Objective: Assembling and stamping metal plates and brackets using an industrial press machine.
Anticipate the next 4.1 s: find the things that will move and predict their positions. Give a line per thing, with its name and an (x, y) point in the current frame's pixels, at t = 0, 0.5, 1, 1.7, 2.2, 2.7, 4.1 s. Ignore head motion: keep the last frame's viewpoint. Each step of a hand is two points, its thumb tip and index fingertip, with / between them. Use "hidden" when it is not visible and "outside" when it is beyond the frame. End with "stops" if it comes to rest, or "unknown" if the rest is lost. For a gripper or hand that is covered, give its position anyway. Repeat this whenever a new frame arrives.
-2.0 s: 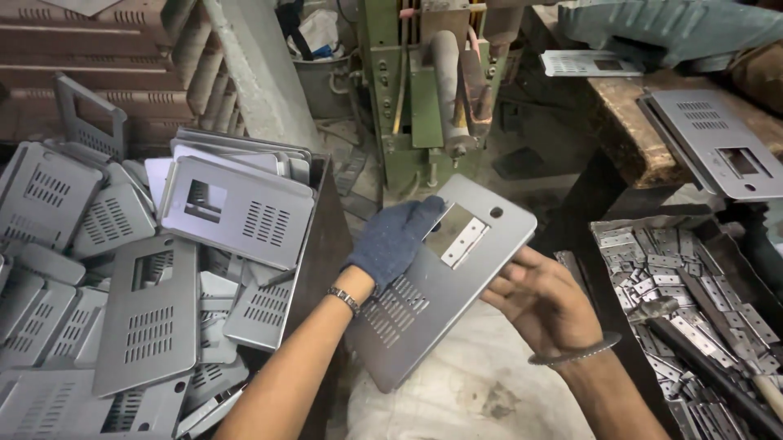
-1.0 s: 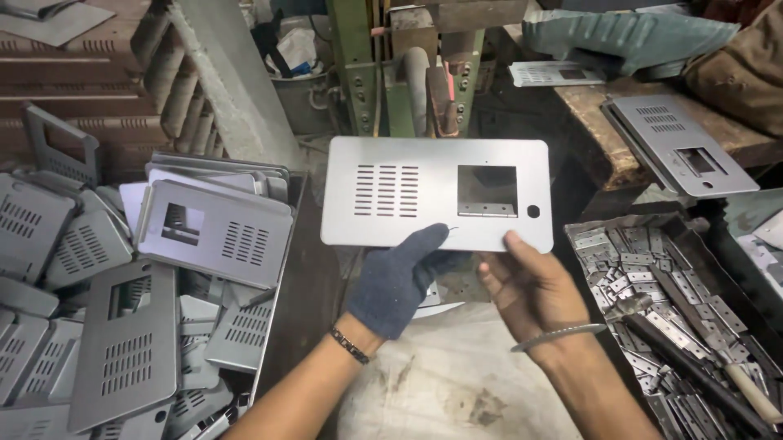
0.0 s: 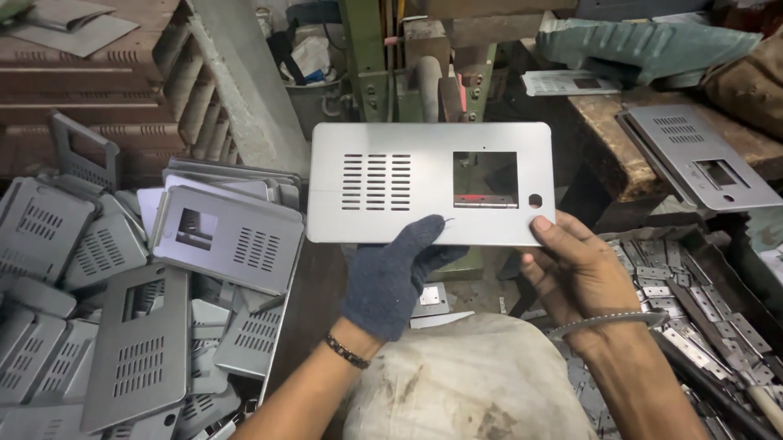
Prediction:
gray vented metal panel with square window: (431, 183) (418, 122) (410, 99) (408, 98) (410, 102) (418, 98) (392, 92)
left hand: (426, 224)/(435, 208) (420, 141)/(427, 141) (406, 106)/(401, 102) (402, 104)/(402, 104) (406, 103)/(410, 109) (363, 119)/(362, 110) (334, 114)/(335, 105)
right hand: (539, 219)/(531, 215) (532, 140)/(527, 145) (514, 98)/(513, 105) (512, 97)/(512, 109) (514, 97)/(508, 109) (521, 98)/(517, 107) (501, 100)/(496, 108)

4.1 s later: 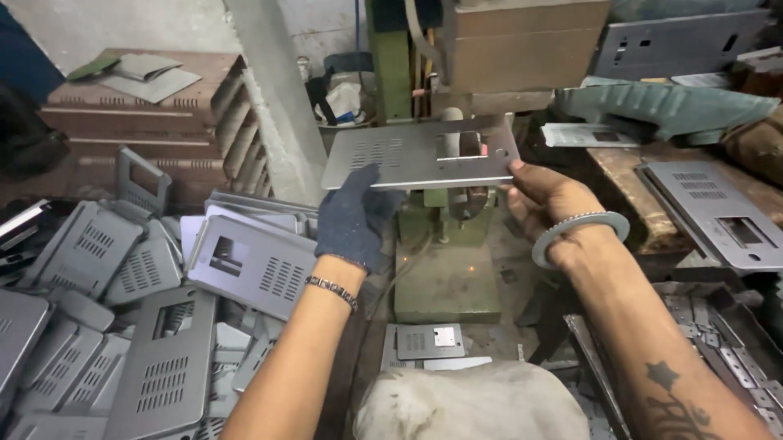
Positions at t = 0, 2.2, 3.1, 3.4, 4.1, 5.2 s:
gray vented metal panel with square window: (421, 153) hidden (498, 295) (491, 297) stops
small square metal cover plate: hidden (670, 334) (485, 320) (483, 327) (488, 336) (487, 333)
right hand: (520, 164)/(516, 171) (696, 336)/(703, 297) (528, 311)/(527, 295) (519, 315)/(521, 295) (512, 313)/(513, 292) (515, 308)/(518, 289)

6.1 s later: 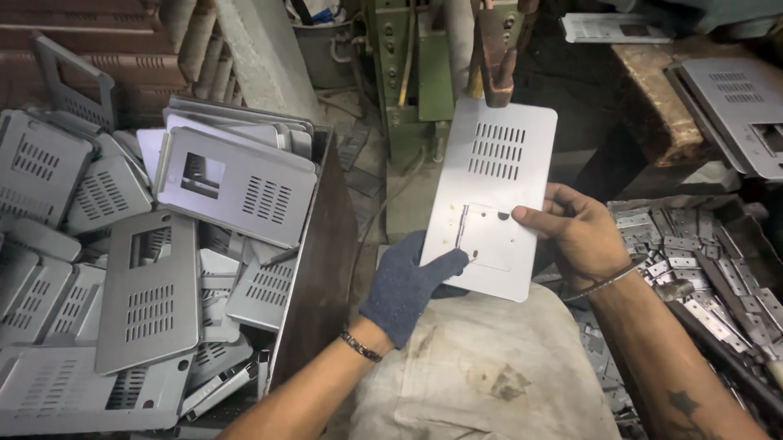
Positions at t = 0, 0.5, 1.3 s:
gray vented metal panel with square window: (491, 196) (562, 163) (519, 22)
small square metal cover plate: (487, 236) (557, 209) (525, 52)
left hand: (457, 256)/(459, 245) (520, 219)/(519, 204) (498, 75)/(499, 65)
right hand: (519, 211)/(520, 192) (600, 179)/(591, 166) (554, 15)/(551, 20)

